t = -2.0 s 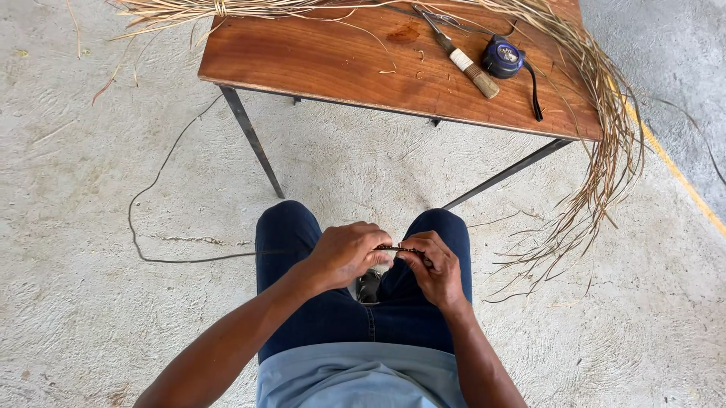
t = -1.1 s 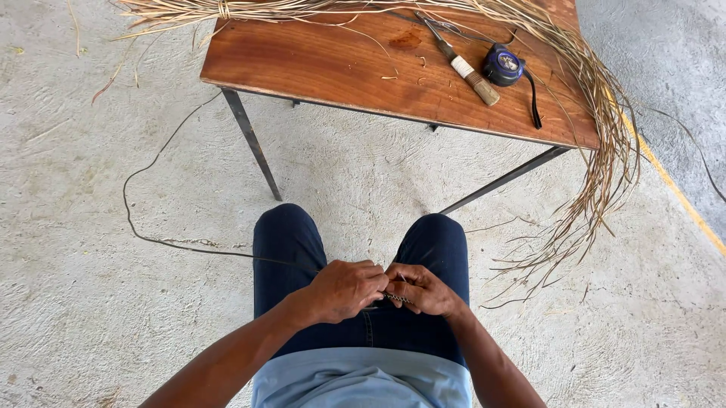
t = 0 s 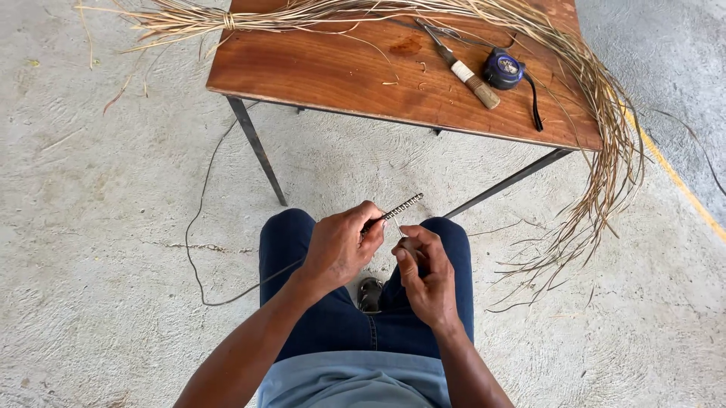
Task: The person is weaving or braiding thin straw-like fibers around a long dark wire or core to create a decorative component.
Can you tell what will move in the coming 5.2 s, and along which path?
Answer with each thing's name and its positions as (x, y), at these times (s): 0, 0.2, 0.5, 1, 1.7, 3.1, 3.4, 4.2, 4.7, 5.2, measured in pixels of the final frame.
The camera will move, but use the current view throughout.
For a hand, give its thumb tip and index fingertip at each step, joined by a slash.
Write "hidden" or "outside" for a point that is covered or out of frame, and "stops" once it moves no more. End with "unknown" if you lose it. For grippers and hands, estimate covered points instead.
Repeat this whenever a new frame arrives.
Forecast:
long dark cord with woven end: (394, 212) (393, 213) (394, 216) (405, 226) (400, 299) (416, 305) stops
blue-handled awl: (408, 248) (407, 248) (402, 250) (407, 256) (403, 337) stops
knife with white-taped wooden handle: (463, 71) (463, 71) (463, 71) (463, 71) (455, 62) (480, 3) (596, 15) (542, 23) hidden hidden
single straw strand: hidden hidden hidden hidden hidden hidden hidden hidden (554, 11) (500, 44)
left hand: (385, 224)/(379, 223) (384, 226)/(378, 223) (382, 230)/(377, 225) (393, 241)/(390, 234) (389, 304)/(386, 297) (407, 297)/(393, 284) (286, 141)/(290, 137) (270, 43)/(266, 37) (267, 46)/(266, 50) (263, 42)/(261, 34)
right hand: (399, 252)/(404, 232) (397, 252)/(402, 231) (393, 255)/(400, 235) (396, 259)/(405, 239) (459, 80)/(460, 63) (475, 15)/(477, 16) (578, 9)/(577, 10) (533, 44)/(541, 28) (609, 12)/(600, 14) unknown

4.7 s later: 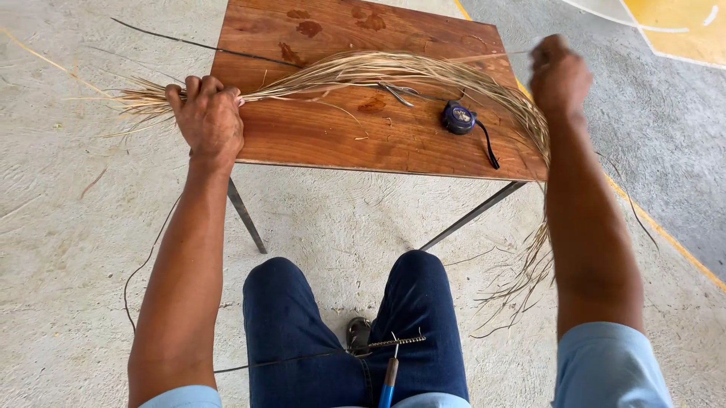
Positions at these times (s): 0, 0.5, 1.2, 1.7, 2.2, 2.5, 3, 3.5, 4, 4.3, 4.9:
knife with white-taped wooden handle: hidden hidden (434, 227) (491, 343) (507, 362) (489, 339) (437, 271) (424, 268) (425, 256) (428, 252) (397, 261)
single straw strand: (499, 54) (455, 87) (371, 150) (392, 230) (389, 239) (396, 329) (379, 332) (377, 343) (374, 348) (371, 349) (366, 347)
left hand: (236, 99)/(235, 103) (232, 96)/(229, 89) (386, 174)/(390, 170) (335, 126)/(340, 135) (325, 138)/(332, 139) (383, 214)/(387, 209) (392, 262)/(402, 272) (394, 267)/(401, 284) (395, 273)/(400, 289) (389, 272)/(395, 288) (375, 269)/(382, 283)

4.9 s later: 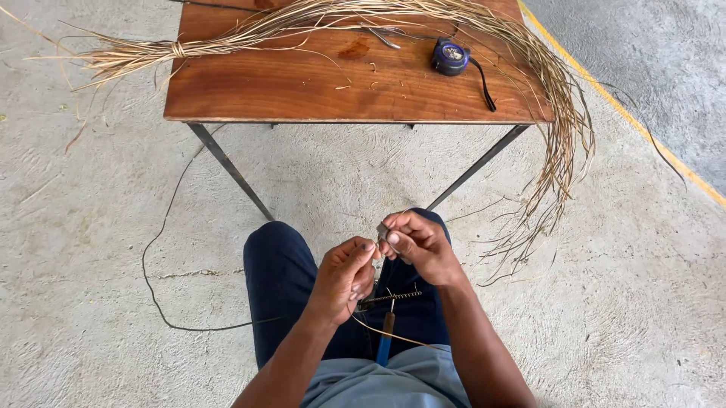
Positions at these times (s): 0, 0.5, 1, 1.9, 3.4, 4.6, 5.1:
knife with white-taped wooden handle: (385, 235) (392, 243) (405, 237) (430, 260) (401, 238) (382, 66) (382, 66)
single straw strand: (360, 322) (355, 346) (357, 348) (354, 344) (332, 361) (352, 348) (500, 358)
left hand: (366, 245)/(374, 259) (374, 257)/(381, 275) (377, 260)/(384, 277) (378, 264)/(379, 274) (338, 268)/(343, 283) (366, 250)/(370, 259) (384, 311)/(377, 295)
right hand: (392, 236)/(384, 225) (398, 245)/(397, 230) (410, 236)/(409, 225) (426, 227)/(418, 229) (404, 245)/(399, 227) (382, 251)/(375, 234) (457, 233)/(446, 232)

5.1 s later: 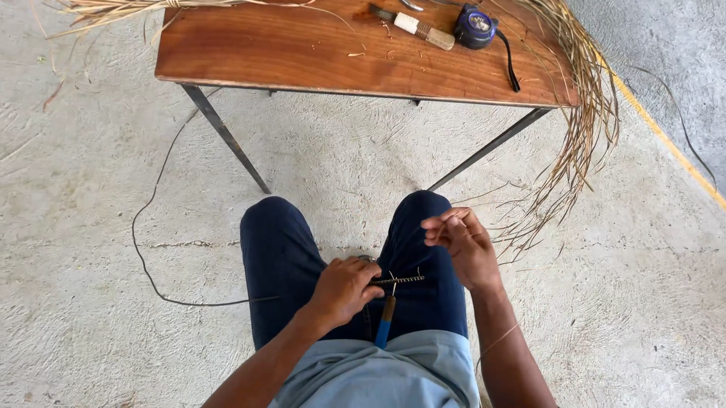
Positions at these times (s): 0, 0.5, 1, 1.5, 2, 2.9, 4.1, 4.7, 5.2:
long dark cord with woven end: (394, 280) (385, 215) (358, 198) (380, 225) (383, 232) (381, 215) (381, 223) (379, 230) (380, 231)
blue-handled awl: (386, 318) (383, 265) hidden hidden hidden hidden hidden hidden hidden
single straw strand: (497, 342) (463, 279) (450, 322) (449, 273) (456, 285) hidden (398, 309) (421, 346) (428, 350)
left hand: (382, 291)/(376, 274) (369, 233)/(367, 222) (352, 209)/(347, 210) (371, 237)/(370, 231) (372, 244)/(371, 237) (364, 218)/(371, 210) (365, 234)/(373, 220) (370, 239)/(369, 230) (370, 239)/(369, 232)
right hand: (462, 216)/(451, 215) (391, 243)/(387, 241) (378, 262)/(378, 264) (391, 211)/(391, 204) (391, 217)/(390, 214) (403, 233)/(409, 219) (392, 211)/(388, 207) (384, 218)/(382, 214) (384, 220)/(381, 216)

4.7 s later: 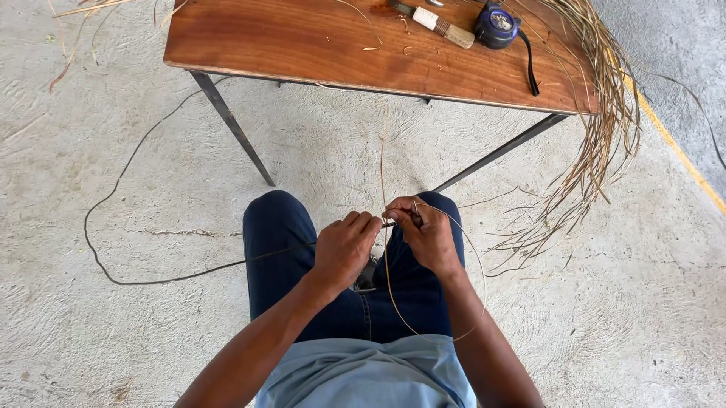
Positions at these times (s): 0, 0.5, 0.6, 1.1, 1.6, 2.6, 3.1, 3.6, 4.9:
long dark cord with woven end: (388, 224) (389, 225) (389, 226) (391, 220) (390, 222) (389, 222) (389, 220) (399, 197) (405, 192)
single straw strand: (425, 342) (431, 347) (432, 347) (416, 342) (432, 347) (430, 344) (419, 327) (422, 245) (427, 245)
left hand: (377, 233)/(377, 224) (378, 233)/(377, 225) (378, 233)/(377, 226) (381, 233)/(384, 218) (380, 232)/(379, 219) (376, 233)/(379, 224) (380, 231)/(378, 224) (389, 211)/(379, 210) (395, 205)/(383, 205)
right hand: (393, 212)/(391, 208) (393, 215)/(390, 210) (394, 215)/(390, 210) (402, 213)/(400, 205) (396, 215)/(393, 208) (392, 215)/(390, 210) (399, 209)/(397, 205) (404, 244)/(411, 218) (413, 227)/(401, 205)

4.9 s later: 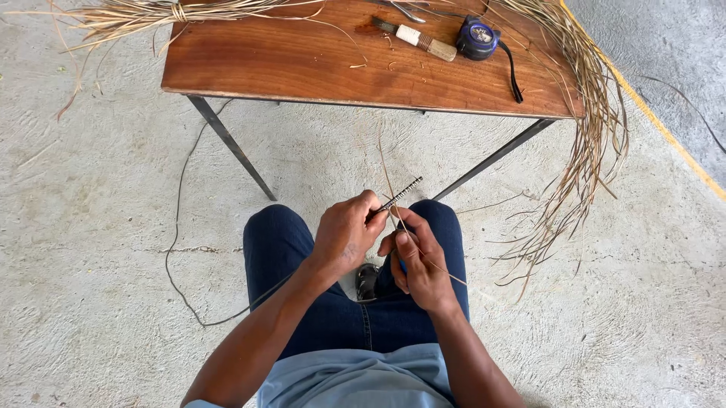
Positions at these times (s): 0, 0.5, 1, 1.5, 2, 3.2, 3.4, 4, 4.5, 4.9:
long dark cord with woven end: (396, 198) (398, 204) (394, 201) (389, 198) (392, 202) (396, 204) (392, 194) (396, 203) (380, 187) (386, 233)
blue-handled awl: (403, 258) (408, 257) (399, 253) (394, 257) (395, 258) (400, 260) (394, 255) (394, 258) (383, 260) (411, 262)
single straw strand: (420, 249) (458, 272) (421, 253) (415, 252) (417, 254) (422, 243) (422, 243) (426, 254) (434, 273) (437, 312)
left hand: (387, 212)/(375, 212) (387, 218)/(380, 212) (383, 217)/(371, 221) (376, 216)/(366, 218) (380, 220)/(371, 220) (379, 226)/(373, 224) (376, 218)/(370, 218) (379, 227)/(374, 224) (362, 216)/(357, 213) (369, 245)/(366, 236)
right hand: (404, 232)/(392, 211) (411, 227)/(395, 216) (398, 236)/(388, 216) (393, 237)/(382, 216) (392, 240)/(385, 220) (402, 233)/(388, 219) (394, 237)/(382, 217) (392, 241)/(382, 224) (389, 249)/(378, 234) (407, 230)/(406, 224)

